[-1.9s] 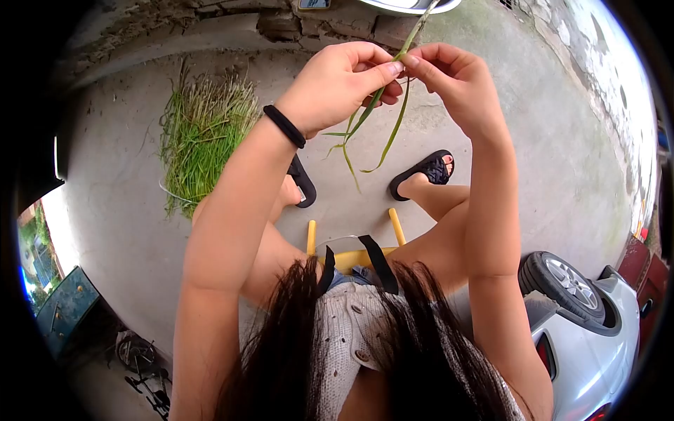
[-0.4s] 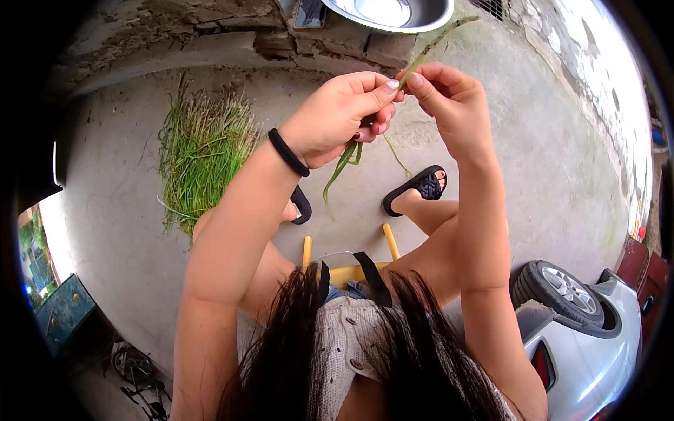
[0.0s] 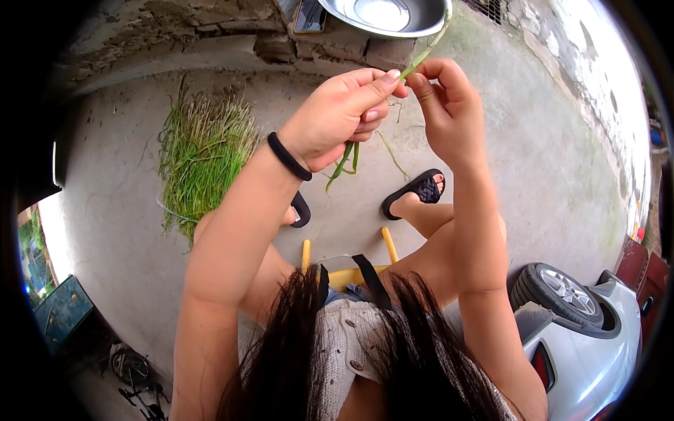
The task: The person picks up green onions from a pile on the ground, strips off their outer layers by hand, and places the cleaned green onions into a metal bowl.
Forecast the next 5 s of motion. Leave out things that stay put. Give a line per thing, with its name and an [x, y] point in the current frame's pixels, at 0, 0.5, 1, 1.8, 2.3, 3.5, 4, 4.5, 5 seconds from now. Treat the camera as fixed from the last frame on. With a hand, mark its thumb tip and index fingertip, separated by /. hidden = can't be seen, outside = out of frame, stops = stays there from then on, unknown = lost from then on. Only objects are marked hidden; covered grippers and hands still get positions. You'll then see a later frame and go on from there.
thin green onion: [396, 81] [391, 96] [375, 96] [394, 98] [394, 94] [394, 95] [392, 90] [394, 92] [394, 95]
left hand: [392, 75]/[401, 98] [391, 95]/[388, 114] [376, 96]/[369, 110] [396, 99]/[392, 115] [396, 97]/[391, 111] [396, 94]/[402, 106] [391, 88]/[398, 104] [392, 91]/[399, 108] [392, 92]/[397, 113]
right hand: [414, 74]/[415, 76] [493, 55]/[491, 57] [438, 107]/[455, 111] [420, 85]/[415, 94] [419, 80]/[411, 88] [468, 65]/[463, 66] [445, 74]/[451, 78] [469, 62]/[463, 68] [447, 77]/[442, 73]

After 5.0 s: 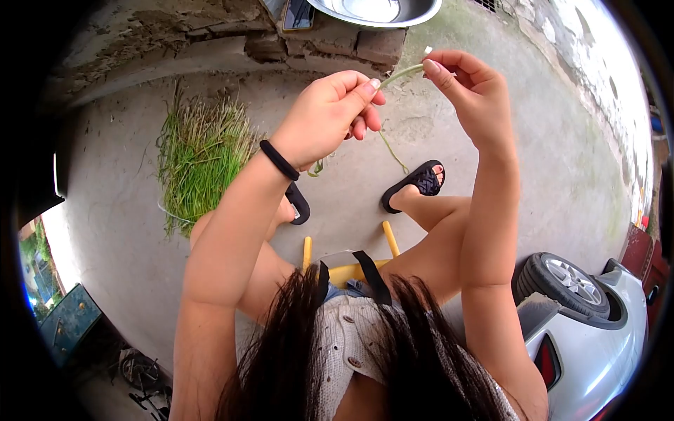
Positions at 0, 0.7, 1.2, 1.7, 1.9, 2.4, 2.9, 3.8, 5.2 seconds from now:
thin green onion: [377, 86] [388, 75] [345, 62] [341, 67] [341, 68] [326, 62] [304, 59] [292, 60] [368, 1]
left hand: [374, 83]/[381, 104] [383, 73]/[387, 99] [309, 28]/[329, 37] [299, 31]/[318, 46] [302, 30]/[321, 44] [292, 27]/[310, 39] [252, 31]/[267, 35] [241, 37]/[257, 39] [175, 120]/[178, 118]
right hand: [431, 63]/[427, 60] [386, 62]/[392, 69] [367, 79]/[349, 91] [383, 74]/[374, 86] [434, 54]/[427, 61] [385, 94]/[369, 87] [365, 114]/[356, 119] [359, 122]/[354, 117] [325, 140]/[336, 132]

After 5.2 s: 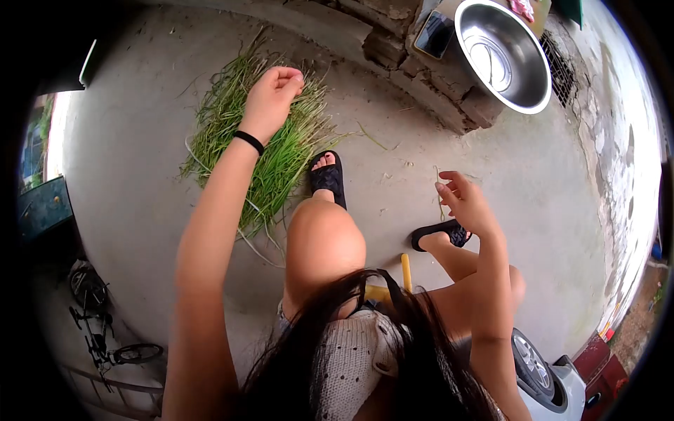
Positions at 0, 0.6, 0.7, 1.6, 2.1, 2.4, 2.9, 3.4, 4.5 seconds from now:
green onion: hidden hidden hidden hidden [508, 187] [506, 196] [493, 202] [491, 223] [499, 225]
small bunch of green onions: hidden [282, 103] [280, 104] [322, 103] [377, 147] [245, 81] hidden hidden hidden
left hand: [300, 78]/[299, 76] [287, 112]/[288, 100] [284, 113]/[284, 106] [312, 79]/[314, 67] [399, 95]/[400, 100] [256, 72]/[240, 61] [496, 199]/[492, 195] [498, 225]/[492, 223] [509, 222]/[507, 233]
right hand: [440, 185]/[443, 179] [428, 188]/[431, 177] [426, 186]/[428, 176] [479, 218]/[488, 180] [497, 197]/[495, 196] [501, 206]/[500, 202] [494, 208]/[495, 205] [570, 198]/[563, 195] [520, 212]/[511, 206]

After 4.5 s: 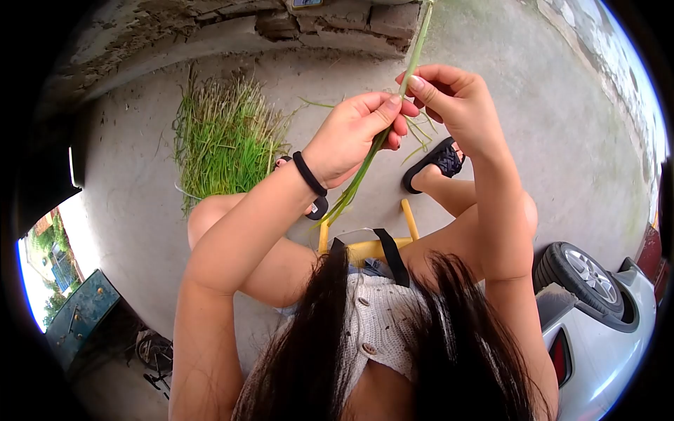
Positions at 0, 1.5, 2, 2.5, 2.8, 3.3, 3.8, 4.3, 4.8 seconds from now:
green onion: [394, 109] [384, 119] [360, 107] [309, 56] [306, 54] [311, 58] [300, 56] [297, 57] [285, 56]
left hand: [398, 98]/[415, 114] [394, 92]/[417, 114] [358, 67]/[380, 85] [265, 33]/[282, 30] [253, 36]/[267, 30] [251, 41]/[266, 35] [236, 40]/[251, 35] [232, 40]/[246, 35] [220, 40]/[234, 37]
right hand: [410, 80]/[405, 82] [481, 47]/[480, 40] [537, 32]/[522, 30] [358, 100]/[336, 114] [351, 96]/[359, 74] [352, 109]/[329, 113] [357, 101]/[355, 87] [349, 102]/[340, 102] [361, 102]/[344, 103]

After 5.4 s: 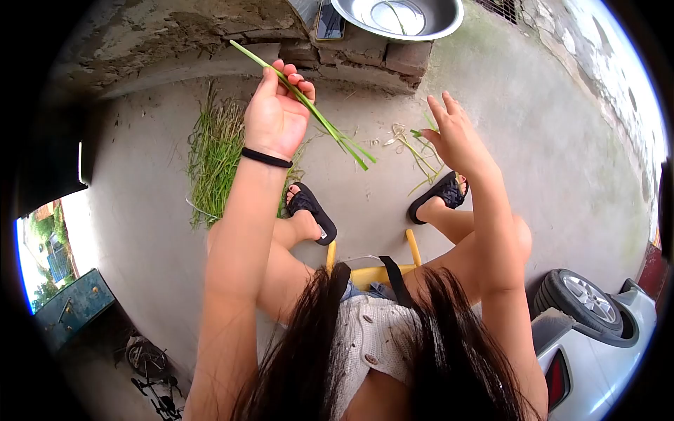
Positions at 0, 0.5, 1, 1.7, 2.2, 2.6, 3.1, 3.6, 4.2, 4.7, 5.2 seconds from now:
green onion: [302, 99] [387, 24] stops
long thick green onion: hidden hidden hidden hidden hidden hidden hidden [358, 112] [384, 119] [380, 126] [417, 125]
handful of green onions: hidden hidden hidden [262, 147] [178, 148] [299, 98] [303, 119] [278, 145] [326, 132] stops
left hand: [268, 70]/[283, 65] [386, 3]/outside [257, 173]/[254, 169] [266, 152]/[264, 149] [143, 135]/[144, 130] [240, 46]/[252, 34] [301, 54]/[310, 56] [305, 88]/[288, 67] [388, 120]/[382, 114] [380, 116]/[386, 118] [420, 123]/[427, 137]
right hand: [428, 125]/[433, 98] [440, 122]/[453, 119] [394, 152]/[396, 138] [363, 143]/[362, 127] [347, 146]/[344, 128] [341, 159]/[346, 137] [371, 110]/[363, 99] [445, 53]/[423, 53] [394, 111]/[394, 110] [524, 78]/[522, 76] [422, 105]/[419, 107]

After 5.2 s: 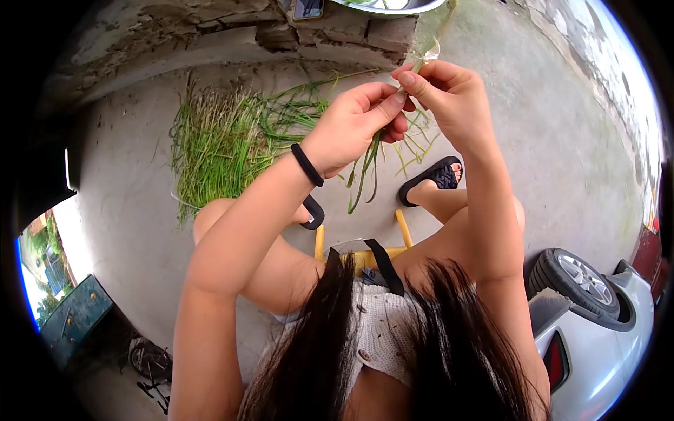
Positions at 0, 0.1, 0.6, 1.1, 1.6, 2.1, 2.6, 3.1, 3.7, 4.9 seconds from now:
long thick green onion: [398, 97] [395, 98] [394, 128] [390, 123] [390, 106] [382, 98] [331, 87] [287, 86] [271, 78] [312, 79]
left hand: [401, 94]/[410, 111] [399, 93]/[409, 110] [401, 100]/[406, 133] [397, 121]/[397, 142] [396, 110]/[394, 113] [402, 97]/[402, 90] [311, 34]/[331, 39] [226, 35]/[240, 30] [195, 35]/[209, 29] [261, 25]/[271, 26]
right hand: [402, 74]/[399, 77] [404, 77]/[399, 78] [448, 51]/[440, 56] [543, 56]/[542, 62] [427, 73]/[420, 74] [393, 86]/[401, 81] [382, 85]/[359, 98] [350, 133]/[332, 132] [356, 133]/[337, 138] [349, 100]/[334, 88]

